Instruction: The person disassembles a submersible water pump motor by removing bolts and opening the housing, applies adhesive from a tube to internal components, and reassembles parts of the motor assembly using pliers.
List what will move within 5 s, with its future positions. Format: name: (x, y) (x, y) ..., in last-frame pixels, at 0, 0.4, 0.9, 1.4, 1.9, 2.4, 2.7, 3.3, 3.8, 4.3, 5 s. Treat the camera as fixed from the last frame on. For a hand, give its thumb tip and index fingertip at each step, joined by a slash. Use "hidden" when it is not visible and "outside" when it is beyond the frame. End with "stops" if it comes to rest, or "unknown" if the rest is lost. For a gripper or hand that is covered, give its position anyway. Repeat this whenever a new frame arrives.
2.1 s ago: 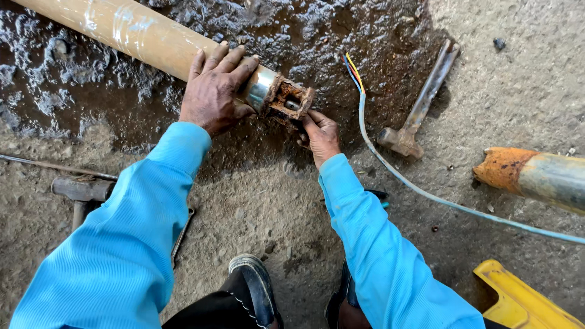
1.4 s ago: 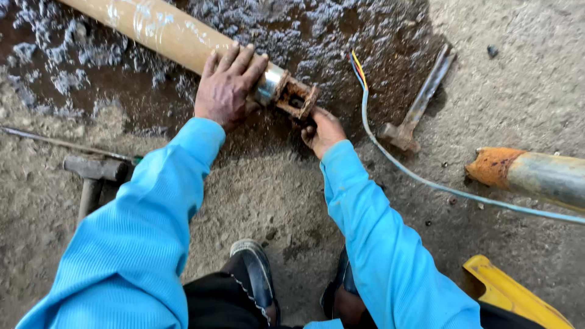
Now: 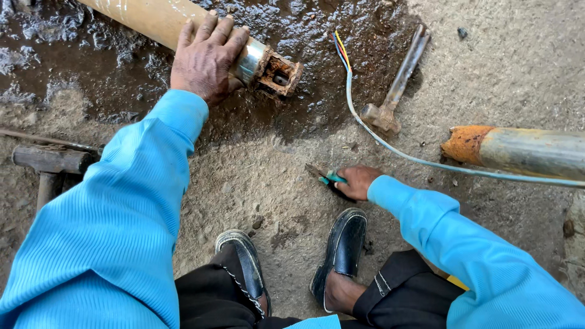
pliers with teal and black handles: (327, 177) (324, 182) (308, 186) (301, 156) (315, 131) (314, 105) (315, 101) (313, 101) (313, 101) (313, 100) (314, 121)
right hand: (337, 187)/(342, 182) (331, 192)/(337, 184) (302, 190)/(301, 186) (296, 166)/(293, 145) (310, 140)/(302, 122) (320, 121)/(317, 101) (318, 117)/(313, 96) (319, 116)/(315, 96) (318, 115)/(317, 91) (317, 113)/(317, 89) (337, 135)/(323, 116)

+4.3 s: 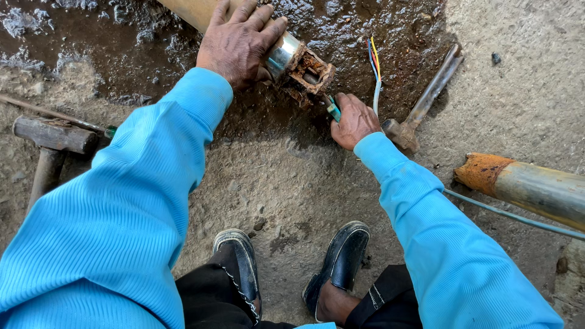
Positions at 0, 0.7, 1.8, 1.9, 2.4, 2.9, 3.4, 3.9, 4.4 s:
long tan pump cylinder with rusty end bracket: (208, 11) (206, 1) outside outside outside (226, 1) (228, 1) outside (203, 3)
pliers with teal and black handles: (333, 108) (329, 130) (307, 187) stops
left hand: (268, 77)/(283, 16) (272, 79)/(287, 19) (273, 83)/(284, 19) (271, 83)/(283, 19) (272, 83)/(281, 20) (279, 83)/(292, 17) (273, 82)/(290, 20) (274, 75)/(290, 21) (272, 72)/(275, 28)
right hand: (336, 123)/(339, 98) (353, 148)/(342, 127) (307, 92)/(300, 84) (308, 91)/(301, 82) (310, 89)/(303, 82) (311, 89)/(304, 85) (310, 86)/(304, 82) (313, 88)/(309, 82) (318, 87)/(312, 80)

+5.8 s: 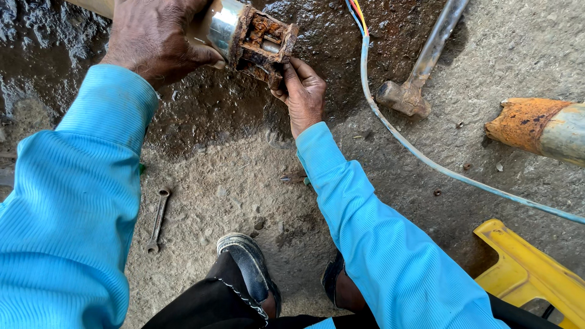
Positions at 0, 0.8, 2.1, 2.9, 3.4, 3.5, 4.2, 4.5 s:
long tan pump cylinder with rusty end bracket: (108, 7) (108, 10) outside (148, 18) (171, 27) (177, 29) (188, 40) (193, 35)
left hand: (224, 60)/(211, 2) (220, 57)/(208, 9) (221, 68)/outside (180, 66)/(177, 68) (206, 58)/(203, 22) (215, 64)/(212, 22) (210, 72)/(196, 42) (215, 67)/(198, 29)
right hand: (285, 64)/(279, 58) (285, 65)/(282, 57) (283, 70)/(286, 64) (279, 64)/(278, 58) (277, 62)/(278, 53) (277, 59)/(279, 49) (284, 60)/(286, 54) (302, 68)/(304, 59)

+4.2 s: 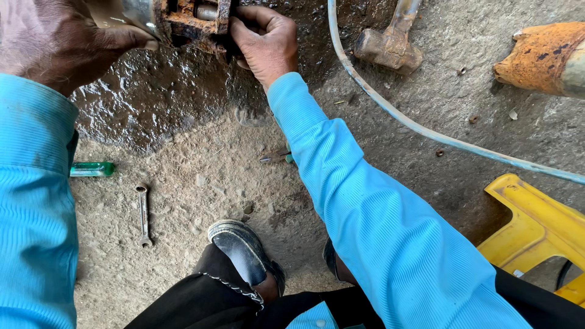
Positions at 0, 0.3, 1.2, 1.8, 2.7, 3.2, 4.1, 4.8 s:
long tan pump cylinder with rusty end bracket: (128, 13) (130, 5) outside stops
left hand: (145, 48)/(118, 12) (146, 42)/outside unknown
right hand: (232, 20)/(235, 13) (252, 26)/(255, 15) unknown

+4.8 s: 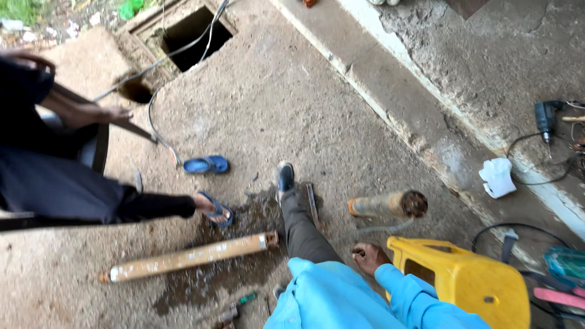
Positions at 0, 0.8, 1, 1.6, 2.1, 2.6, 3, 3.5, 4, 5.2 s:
left hand: (231, 304)/(230, 300) (281, 61)/(282, 65) (321, 9)/(320, 14) outside outside outside outside outside outside outside
right hand: (353, 255)/(353, 250) (324, 20)/(324, 28) outside outside outside outside outside outside outside outside

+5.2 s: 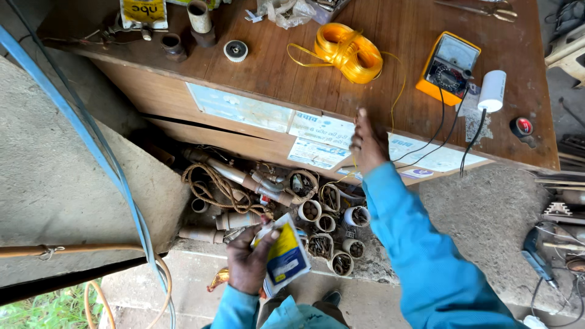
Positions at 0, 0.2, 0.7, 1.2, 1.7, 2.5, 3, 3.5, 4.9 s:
yellow and blue adhesive pouch with red cap: (282, 253) (331, 242) (525, 308) outside outside outside outside outside outside
left hand: (276, 236)/(277, 229) (336, 226)/(337, 217) (556, 322)/(552, 313) outside outside outside outside outside outside
right hand: (363, 116)/(357, 126) (391, 196)/(379, 203) outside/(563, 306) outside outside outside outside outside outside

